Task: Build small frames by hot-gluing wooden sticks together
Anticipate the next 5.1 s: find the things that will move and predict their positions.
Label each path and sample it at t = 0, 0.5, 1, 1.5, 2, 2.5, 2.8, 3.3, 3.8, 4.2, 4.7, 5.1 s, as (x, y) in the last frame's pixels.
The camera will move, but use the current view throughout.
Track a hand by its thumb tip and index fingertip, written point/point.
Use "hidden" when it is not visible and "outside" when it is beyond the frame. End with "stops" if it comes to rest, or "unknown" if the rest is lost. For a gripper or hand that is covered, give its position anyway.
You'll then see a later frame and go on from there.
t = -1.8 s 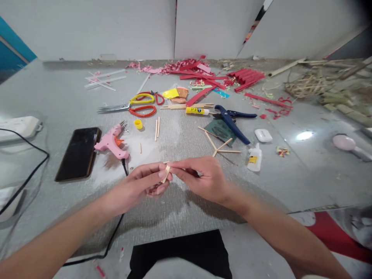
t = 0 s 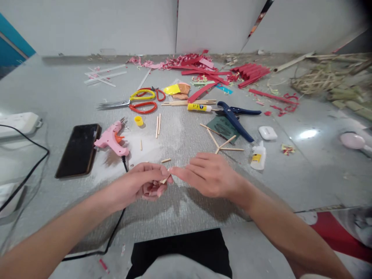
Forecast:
glued bundle of short wooden sticks: (166, 177) (166, 179) (165, 179) (165, 182) (164, 182) (166, 185) (167, 180) (168, 166) (166, 166) (165, 169) (167, 169) (167, 177)
left hand: (171, 174)/(169, 186) (171, 178)/(167, 188) (171, 178)/(168, 189) (171, 183)/(166, 191) (169, 184)/(166, 193) (169, 187)/(168, 197) (170, 184)/(170, 190) (169, 172)/(175, 173) (165, 169)/(173, 170) (163, 171)/(169, 169) (166, 173)/(168, 178) (173, 181)/(170, 189)
right hand: (182, 173)/(173, 172) (180, 175)/(176, 176) (180, 173)/(172, 171) (177, 181)/(177, 181) (177, 176)/(173, 178) (175, 168)/(175, 160) (193, 168)/(191, 174) (174, 164)/(172, 168) (172, 169)/(166, 168) (172, 171)/(167, 170) (175, 167)/(172, 167) (176, 162)/(176, 153)

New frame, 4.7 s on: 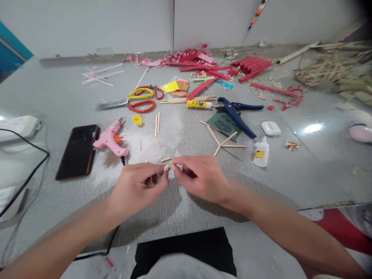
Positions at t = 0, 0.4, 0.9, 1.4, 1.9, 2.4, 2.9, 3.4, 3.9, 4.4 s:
glued bundle of short wooden sticks: (166, 168) (166, 177) (165, 180) (165, 181) (166, 184) (166, 186) (166, 175) (167, 178) stops
left hand: (165, 173)/(167, 178) (172, 181)/(170, 189) (171, 185)/(166, 197) (171, 184)/(164, 195) (171, 190)/(165, 198) (168, 194)/(165, 200) (174, 182)/(170, 190) (178, 187)/(166, 194) (172, 182)/(167, 197) (175, 191)/(163, 195)
right hand: (175, 166)/(172, 167) (176, 161)/(175, 153) (177, 178)/(169, 173) (180, 180)/(173, 176) (179, 177)/(173, 173) (173, 170)/(172, 170) (175, 173)/(168, 171) (177, 176)/(171, 173) (181, 177)/(169, 174) (178, 184)/(175, 177)

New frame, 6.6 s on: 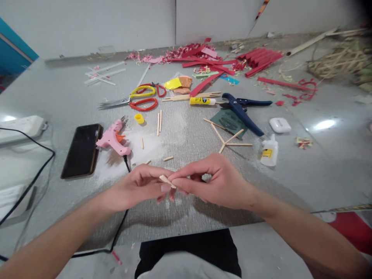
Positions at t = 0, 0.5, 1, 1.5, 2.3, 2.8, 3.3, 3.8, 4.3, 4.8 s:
glued bundle of short wooden sticks: (167, 181) (168, 184) (171, 185) (170, 173) (155, 148) (156, 158) (158, 167) (162, 165) (166, 169) (165, 168)
short wooden stick: (168, 159) (168, 159) (168, 159) (168, 159) (173, 155) (176, 154) (180, 151) hidden hidden hidden
left hand: (174, 187)/(183, 194) (177, 189)/(191, 176) (181, 198)/(189, 162) (180, 184)/(170, 177) (162, 151)/(156, 152) (168, 164)/(168, 154) (155, 174)/(165, 148) (159, 171)/(168, 151) (163, 172)/(168, 165) (163, 171)/(169, 167)
right hand: (173, 184)/(167, 184) (174, 178)/(169, 187) (166, 191)/(166, 186) (187, 145)/(174, 147) (173, 163)/(172, 163) (176, 158)/(173, 156) (176, 154)/(175, 154) (173, 163)/(173, 164) (173, 180)/(172, 177) (171, 181)/(169, 179)

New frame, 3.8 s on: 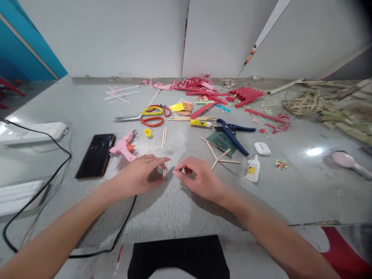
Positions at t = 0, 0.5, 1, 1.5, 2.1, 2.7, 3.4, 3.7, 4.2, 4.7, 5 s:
short wooden stick: hidden hidden hidden hidden hidden hidden hidden (188, 154) (188, 153) (195, 148) (195, 150)
pink hot glue gun: (122, 146) (122, 146) (122, 146) (122, 146) (122, 146) (122, 146) (120, 139) (106, 112) (134, 136) (136, 142) (142, 151)
left hand: (162, 179)/(170, 162) (165, 180)/(169, 174) (165, 179)/(170, 176) (164, 178)/(170, 163) (166, 175)/(172, 161) (131, 148)/(110, 162) (125, 147)/(118, 156) (114, 129)/(114, 132) (146, 152)/(143, 148) (148, 153)/(140, 162) (157, 162)/(149, 165)
right hand: (175, 172)/(175, 173) (174, 186)/(172, 185) (172, 187)/(170, 186) (181, 167)/(181, 170) (174, 175)/(175, 178) (179, 163)/(186, 170) (179, 162)/(184, 169) (190, 151)/(188, 155) (191, 157)/(184, 152) (198, 151)/(194, 147) (199, 152)/(195, 148)

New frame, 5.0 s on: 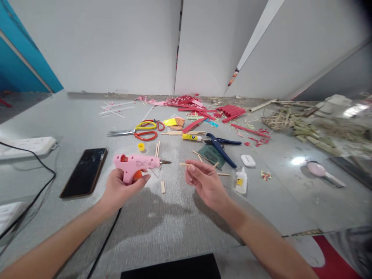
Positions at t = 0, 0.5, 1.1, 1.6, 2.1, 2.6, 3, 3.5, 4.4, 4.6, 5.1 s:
short wooden stick: (185, 164) (182, 167) (182, 171) (181, 171) (181, 171) (181, 172) (181, 172) (182, 172) (191, 166) (209, 152) (197, 158)
pink hot glue gun: (135, 165) (136, 169) (137, 172) (137, 172) (136, 172) (136, 172) (136, 172) (137, 172) (124, 156) (117, 150) (144, 165)
left hand: (149, 177)/(141, 179) (148, 182)/(133, 191) (147, 185)/(132, 193) (146, 185)/(133, 193) (144, 185)/(132, 192) (145, 184)/(132, 192) (144, 185)/(132, 192) (145, 185)/(133, 192) (140, 169)/(128, 176) (135, 158)/(130, 161) (149, 176)/(136, 181)
right hand: (189, 167)/(185, 162) (186, 169)/(181, 165) (186, 171)/(179, 168) (186, 171)/(180, 168) (187, 171)/(180, 168) (186, 171)/(180, 168) (186, 170)/(180, 168) (186, 171)/(180, 169) (197, 164)/(188, 164) (212, 150)/(206, 151) (201, 155)/(194, 159)

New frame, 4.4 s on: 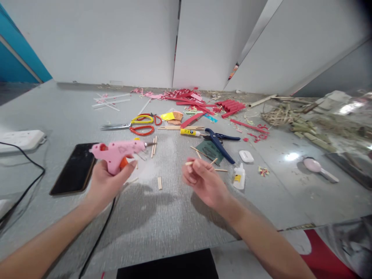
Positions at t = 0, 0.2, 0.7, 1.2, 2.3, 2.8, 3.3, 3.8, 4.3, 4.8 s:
glued bundle of short wooden sticks: (160, 183) (160, 183) (160, 183) (160, 183) (157, 177) (142, 169) (150, 171) (152, 166) (154, 168) (155, 168)
short wooden stick: (189, 163) (209, 147) (195, 154) (193, 155) (170, 170) (170, 167) (168, 166) (163, 168) stops
pink hot glue gun: (118, 152) (111, 145) (140, 161) (133, 157) (126, 160) stops
left hand: (136, 165)/(123, 172) (130, 154)/(124, 157) (146, 172)/(131, 177) (137, 167)/(119, 175) (158, 178)/(156, 172) (152, 168)/(146, 161) (156, 175)/(155, 173) (155, 170)/(155, 169) stops
right hand: (195, 160)/(186, 160) (213, 146)/(205, 147) (200, 151)/(192, 155) (197, 153)/(190, 157) (173, 169)/(169, 171) (173, 167)/(171, 169) (170, 169)/(168, 166) (164, 170)/(165, 169) stops

